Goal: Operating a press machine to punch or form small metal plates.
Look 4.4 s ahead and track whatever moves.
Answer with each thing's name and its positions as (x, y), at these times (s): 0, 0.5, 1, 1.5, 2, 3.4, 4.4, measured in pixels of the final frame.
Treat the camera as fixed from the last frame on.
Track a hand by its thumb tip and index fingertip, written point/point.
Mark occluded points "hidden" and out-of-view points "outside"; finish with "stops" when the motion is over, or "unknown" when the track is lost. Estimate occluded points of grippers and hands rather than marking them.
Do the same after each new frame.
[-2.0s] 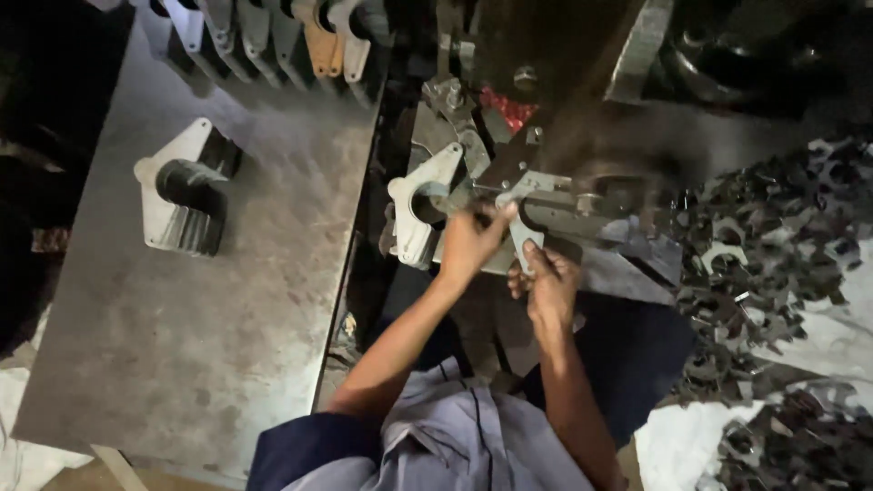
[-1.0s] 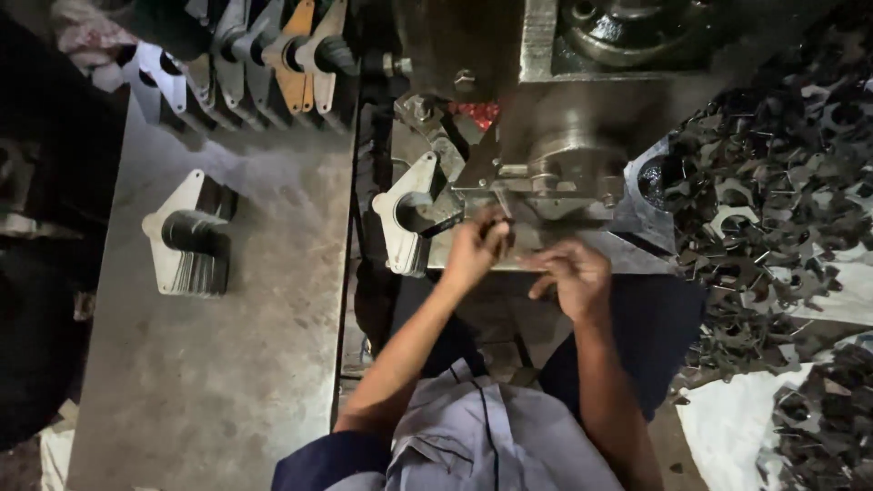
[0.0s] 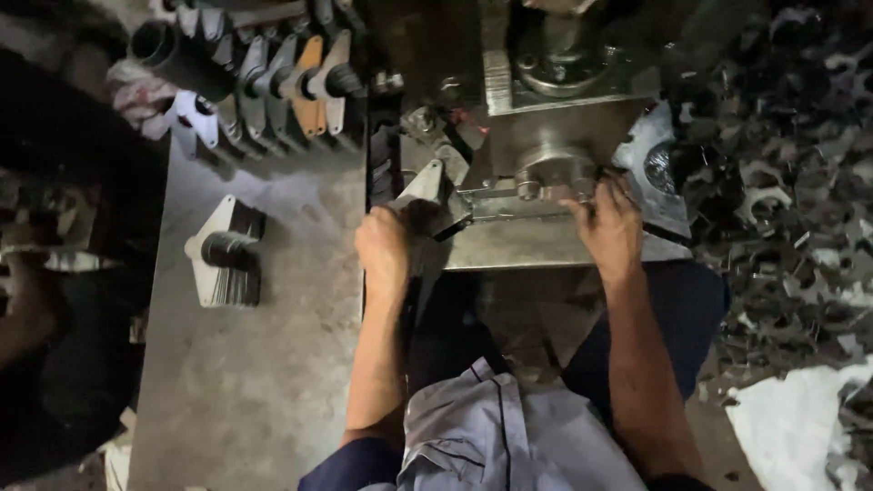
grey notched metal plate: (559, 195) (620, 232) hidden hidden hidden hidden hidden
grey notched metal plate: (413, 199) (487, 227) (496, 223) (523, 216) (539, 223) hidden hidden
grey notched metal plate: hidden (401, 223) (401, 223) (401, 223) (401, 223) (508, 221) (535, 199)
left hand: (394, 211)/(384, 223) (492, 224)/(489, 237) (496, 223)/(491, 239) (531, 233)/(528, 206) (522, 240)/(525, 230) (500, 208)/(500, 229) (518, 212)/(518, 191)
right hand: (568, 203)/(597, 174) (658, 223)/(636, 213) (533, 246)/(527, 252) (580, 223)/(563, 225) (559, 241)/(547, 235) (583, 239)/(566, 239) (579, 206)/(558, 203)

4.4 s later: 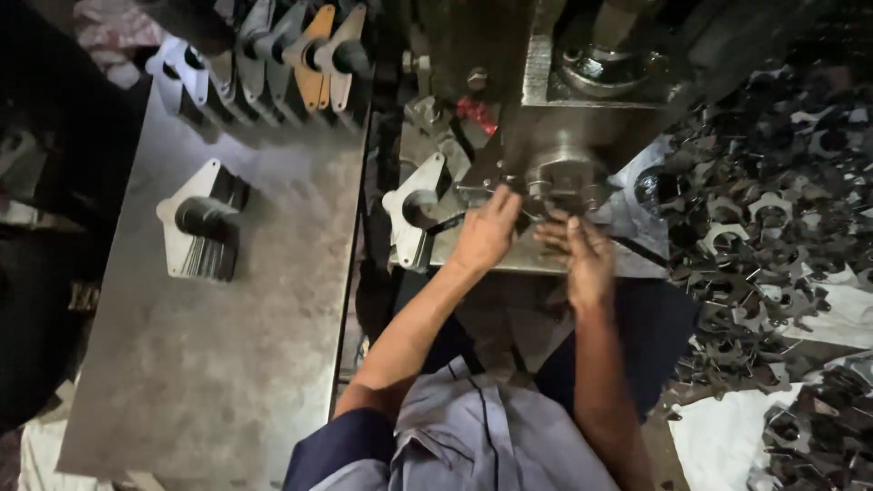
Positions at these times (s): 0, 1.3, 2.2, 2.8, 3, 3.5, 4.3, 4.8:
grey notched metal plate: (398, 207) (402, 196) (504, 230) (523, 228) (525, 232) (551, 227) (555, 208) hidden
brownish notched metal plate: hidden hidden (395, 223) (395, 223) (395, 223) (395, 223) (404, 205) (507, 230)
left hand: (514, 218)/(517, 197) (381, 210)/(364, 226) (500, 216)/(495, 237) (508, 244)/(503, 218) (504, 231)/(504, 222) (496, 259)/(502, 246) (386, 206)/(382, 220) (501, 212)/(496, 235)
right hand: (577, 218)/(556, 214) (552, 218)/(576, 200) (521, 255)/(514, 261) (566, 243)/(538, 244) (575, 234)/(552, 222) (545, 241)/(534, 233) (566, 219)/(575, 211) (543, 261)/(525, 267)

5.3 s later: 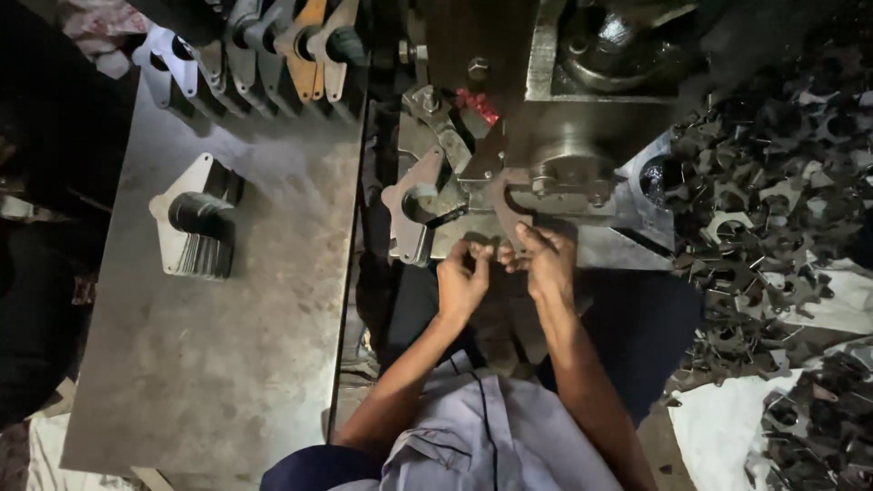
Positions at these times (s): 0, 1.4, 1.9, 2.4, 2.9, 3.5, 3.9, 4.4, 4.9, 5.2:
brownish notched metal plate: (502, 206) (567, 206) (569, 194) hidden hidden hidden hidden hidden hidden hidden
brownish notched metal plate: (397, 203) (397, 203) (415, 205) (505, 210) (504, 213) (531, 220) (559, 216) (575, 198) (616, 242) hidden
brownish notched metal plate: hidden hidden hidden (397, 212) (397, 212) (397, 212) (397, 212) (406, 187) (414, 206) (507, 226)
left hand: (486, 248)/(479, 250) (412, 195)/(382, 181) (390, 194)/(396, 212) (497, 191)/(492, 218) (489, 265)/(480, 269) (503, 205)/(504, 197) (500, 244)/(506, 236) (399, 204)/(371, 208) (422, 215)/(408, 212) (500, 218)/(492, 236)
right hand: (522, 227)/(516, 230) (560, 226)/(553, 213) (589, 205)/(593, 196) (532, 245)/(521, 248) (525, 239)/(520, 241) (579, 225)/(562, 213) (547, 230)/(537, 223) (548, 217)/(552, 202) (599, 231)/(606, 233) (593, 238)/(564, 246)

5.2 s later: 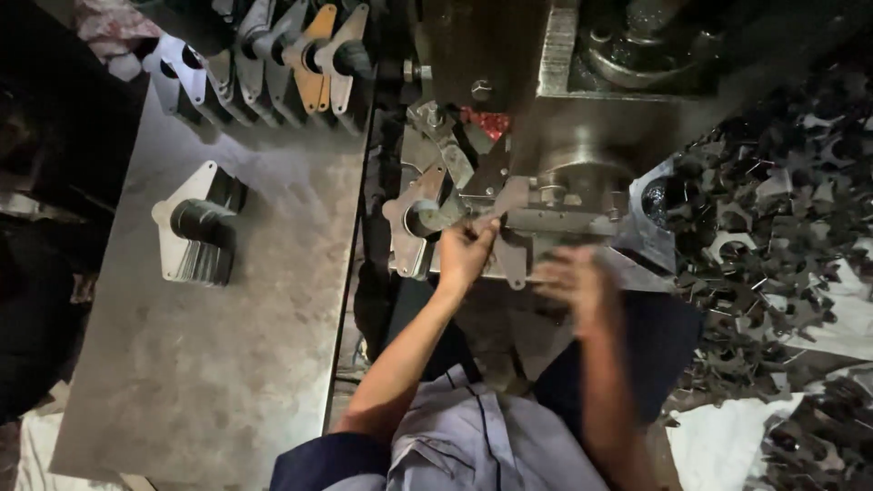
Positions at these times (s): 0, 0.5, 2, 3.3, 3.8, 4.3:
brownish notched metal plate: (503, 228) (499, 226) (572, 211) hidden hidden hidden
rusty notched metal plate: (400, 217) (400, 217) (400, 217) (493, 240) (530, 237) (513, 221)
left hand: (497, 220)/(489, 238) (495, 239)/(482, 254) (416, 198)/(386, 184) (489, 246)/(479, 254) (509, 259)/(518, 231) (508, 222)/(515, 206)
right hand: (589, 242)/(560, 250) (518, 246)/(510, 252) (561, 228)/(565, 211) (521, 259)/(520, 262) (572, 251)/(559, 253) (550, 268)/(537, 269)

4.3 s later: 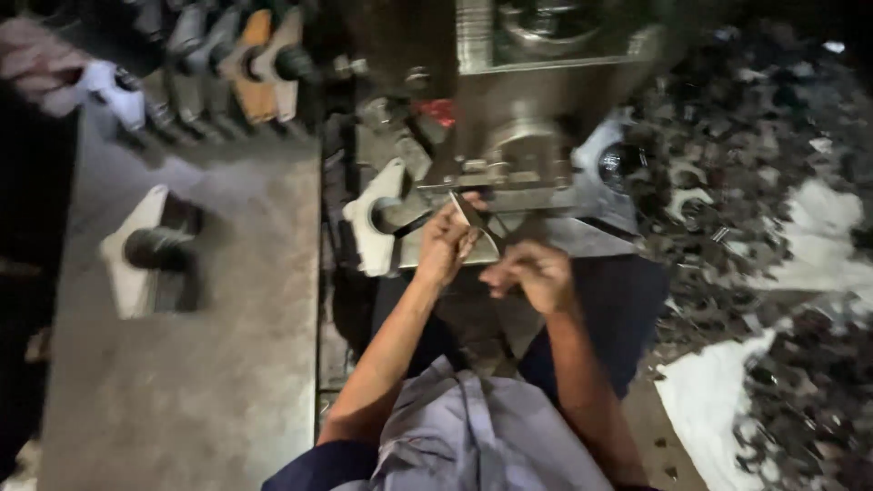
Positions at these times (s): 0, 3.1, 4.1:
grey notched metal plate: (364, 217) (347, 162) (464, 214)
left hand: (469, 222)/(473, 206) (339, 171)/(313, 174) (443, 257)/(442, 262)
right hand: (515, 261)/(503, 264) (474, 236)/(467, 232) (474, 224)/(468, 243)

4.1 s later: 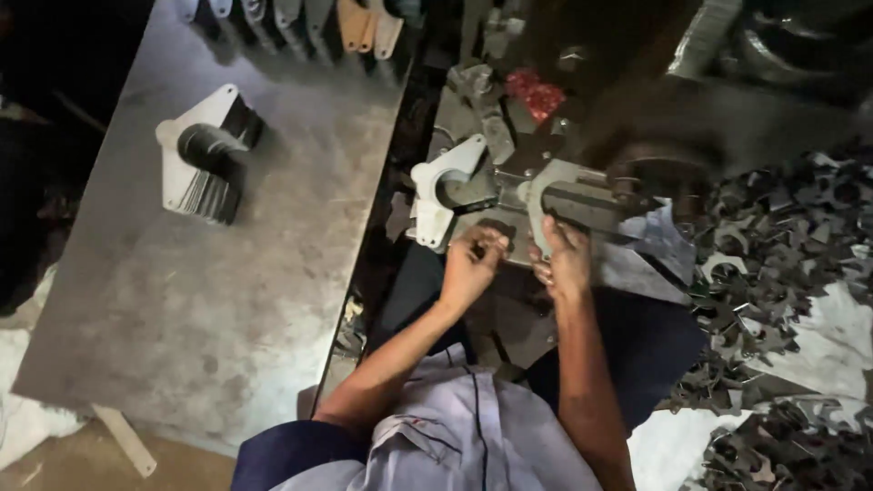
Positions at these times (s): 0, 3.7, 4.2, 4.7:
grey notched metal plate: (431, 184) (467, 185) (472, 184) (477, 178)
left hand: (505, 239)/(502, 243) (457, 187)/(431, 183) (450, 188)/(441, 184) (457, 198)/(455, 198)

